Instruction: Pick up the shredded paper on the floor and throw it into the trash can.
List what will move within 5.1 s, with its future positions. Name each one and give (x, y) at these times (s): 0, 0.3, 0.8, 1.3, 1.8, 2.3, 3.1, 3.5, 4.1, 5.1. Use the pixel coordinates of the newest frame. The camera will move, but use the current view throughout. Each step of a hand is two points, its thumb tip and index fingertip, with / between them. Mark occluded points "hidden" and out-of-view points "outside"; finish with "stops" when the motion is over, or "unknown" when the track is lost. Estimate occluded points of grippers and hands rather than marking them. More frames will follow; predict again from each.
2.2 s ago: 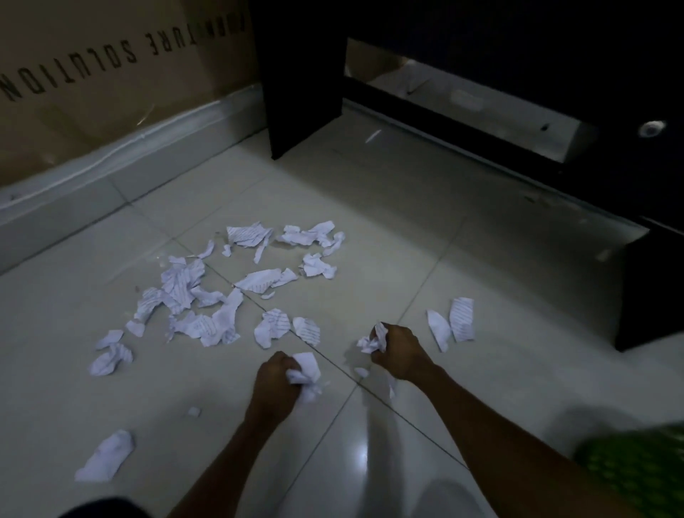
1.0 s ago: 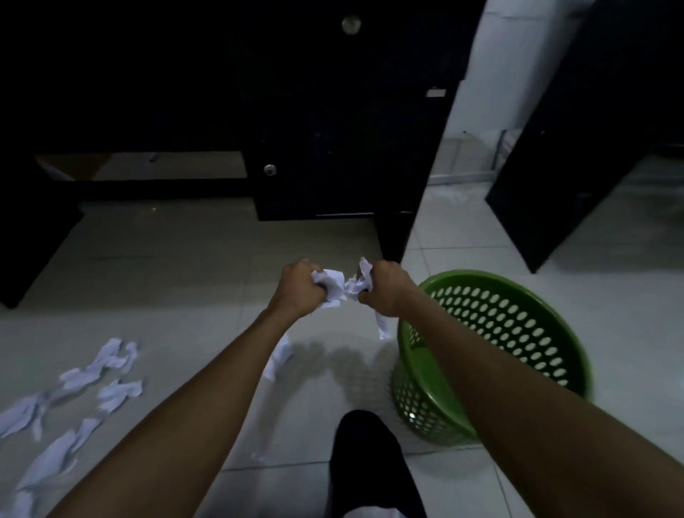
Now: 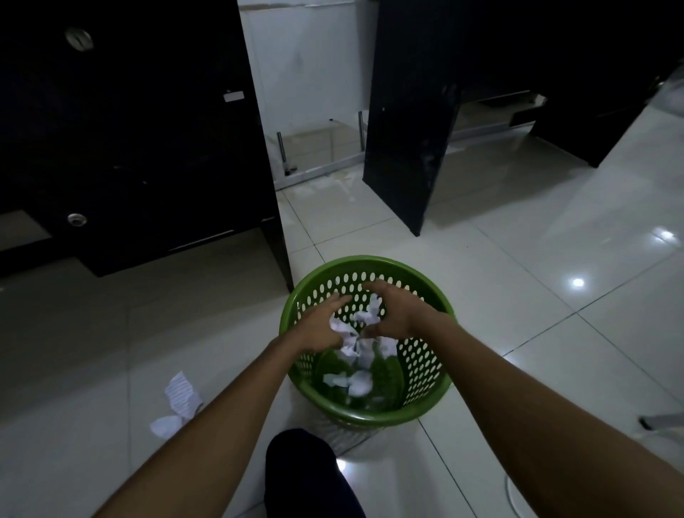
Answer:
handful of white paper scraps: (344, 340) (336, 376) (336, 376) (336, 376) hidden hidden hidden hidden hidden hidden
handful of white paper scraps: (371, 326) (374, 389) (374, 389) (374, 389) hidden hidden hidden hidden hidden hidden
left hand: (342, 342)/(350, 293) (339, 334)/(355, 299) (329, 324)/(338, 332) (313, 304)/(325, 301) (104, 400)/(104, 376) outside outside outside outside outside
right hand: (361, 332)/(364, 282) (365, 326)/(367, 277) (362, 324)/(363, 275) (341, 292)/(340, 265) (151, 370)/(148, 324) outside outside outside outside outside

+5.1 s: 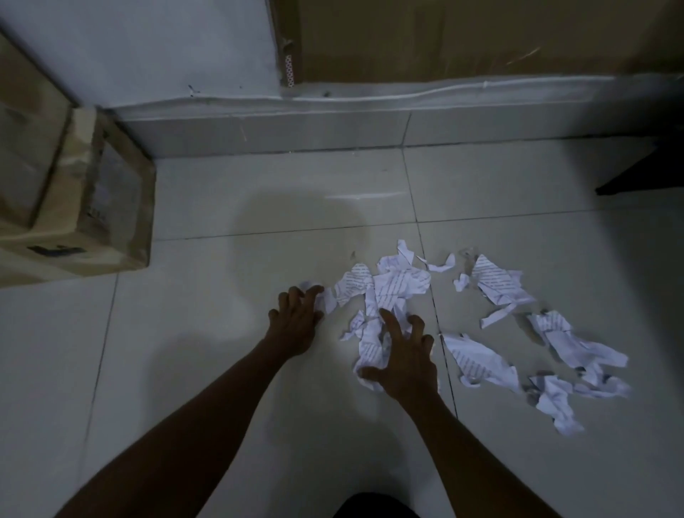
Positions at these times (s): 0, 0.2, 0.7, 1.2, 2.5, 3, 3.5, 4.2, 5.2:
large bunch of torn white paper: (366, 318) (365, 319) (362, 326) (365, 339) hidden hidden hidden hidden hidden
left hand: (322, 310)/(318, 286) (344, 330)/(333, 292) (350, 328)/(346, 306) (348, 358)/(352, 340) unknown
right hand: (357, 367)/(386, 309) (358, 374)/(374, 316) (357, 372)/(367, 314) (376, 369)/(375, 339) unknown

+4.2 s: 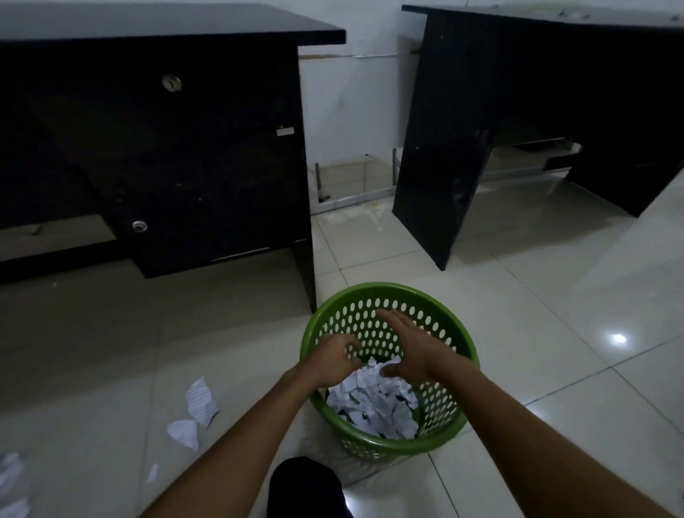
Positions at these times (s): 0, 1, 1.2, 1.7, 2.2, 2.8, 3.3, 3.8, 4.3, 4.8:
left hand: (359, 355)/(361, 342) outside outside outside (139, 500)/(139, 484) (136, 494)/(145, 483) outside outside outside outside
right hand: (381, 370)/(379, 305) (134, 487)/(131, 439) outside/(124, 482) outside (182, 433)/(185, 426) (181, 447)/(172, 440) (66, 505)/(53, 485) outside outside outside

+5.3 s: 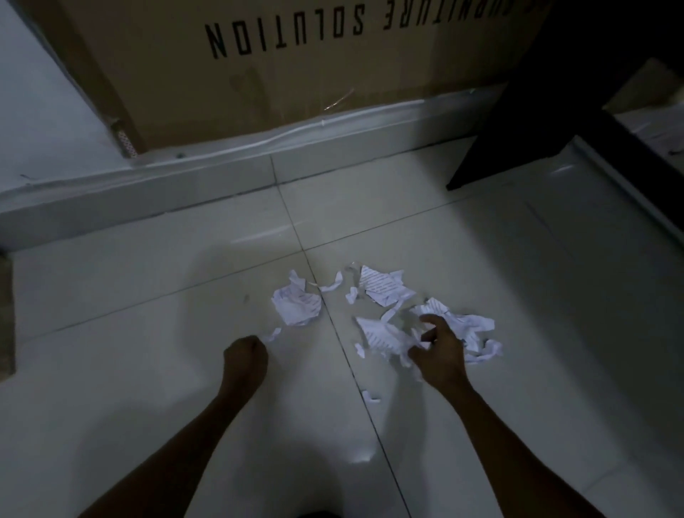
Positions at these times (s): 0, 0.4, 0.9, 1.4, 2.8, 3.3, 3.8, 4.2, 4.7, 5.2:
bunch of torn printed paper: (411, 336) (434, 318) (409, 331) (404, 399) outside hidden hidden outside outside hidden
small wad of white paper scraps: (296, 303) (302, 295) (321, 312) (352, 374) hidden hidden hidden hidden hidden hidden
left hand: (258, 342)/(263, 359) (323, 298)/(290, 288) (326, 324)/(319, 317) (359, 382)/(359, 368) outside unknown
right hand: (412, 351)/(417, 326) (432, 328)/(454, 294) (415, 348)/(419, 333) (430, 419)/(432, 414) unknown

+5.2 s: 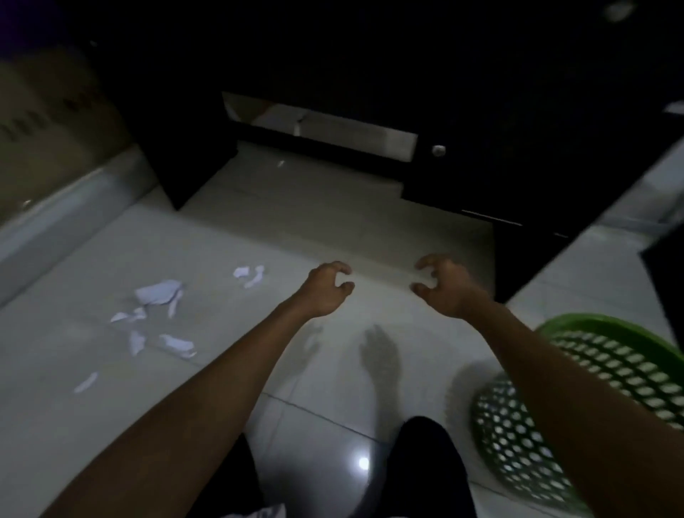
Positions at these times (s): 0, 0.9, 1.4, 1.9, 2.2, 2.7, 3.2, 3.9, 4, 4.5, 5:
crumpled bunch of printed paper scraps: (159, 293) (159, 293) (159, 293) (159, 293) (159, 293) (159, 293) (159, 293) (144, 307) (149, 314) (186, 311) (229, 278)
left hand: (351, 284)/(349, 273) (102, 347)/(97, 338) (86, 380)/(81, 381) (107, 378)/(100, 377) (137, 349)/(134, 349) (138, 340)/(139, 345) (143, 347)/(139, 345) (142, 329)/(129, 303) (139, 330)/(131, 311) (146, 336)/(147, 347) (189, 313)/(189, 315)
right hand: (410, 283)/(417, 264) (193, 308)/(191, 280) (172, 362)/(140, 327) (176, 348)/(164, 349) (161, 356)/(173, 358) (154, 355)/(166, 341) (167, 351)/(173, 356) (160, 326)/(142, 291) (162, 325)/(146, 298) (197, 303)/(192, 304) (222, 290)/(228, 265)

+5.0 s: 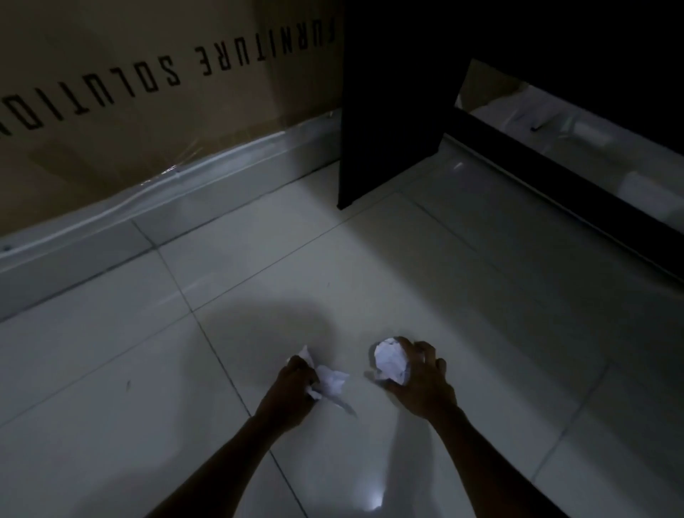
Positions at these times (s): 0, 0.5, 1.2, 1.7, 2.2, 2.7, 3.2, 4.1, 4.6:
crumpled bunch of printed paper scraps: (389, 361) (357, 373) (310, 407) (384, 491) outside hidden hidden hidden hidden
left hand: (320, 393)/(317, 393) (320, 402)/(324, 358) (315, 415)/(315, 411) (386, 508)/(366, 503) outside unknown
right hand: (376, 383)/(395, 339) (391, 391)/(387, 350) (317, 422)/(312, 396) (382, 514)/(378, 507) outside unknown

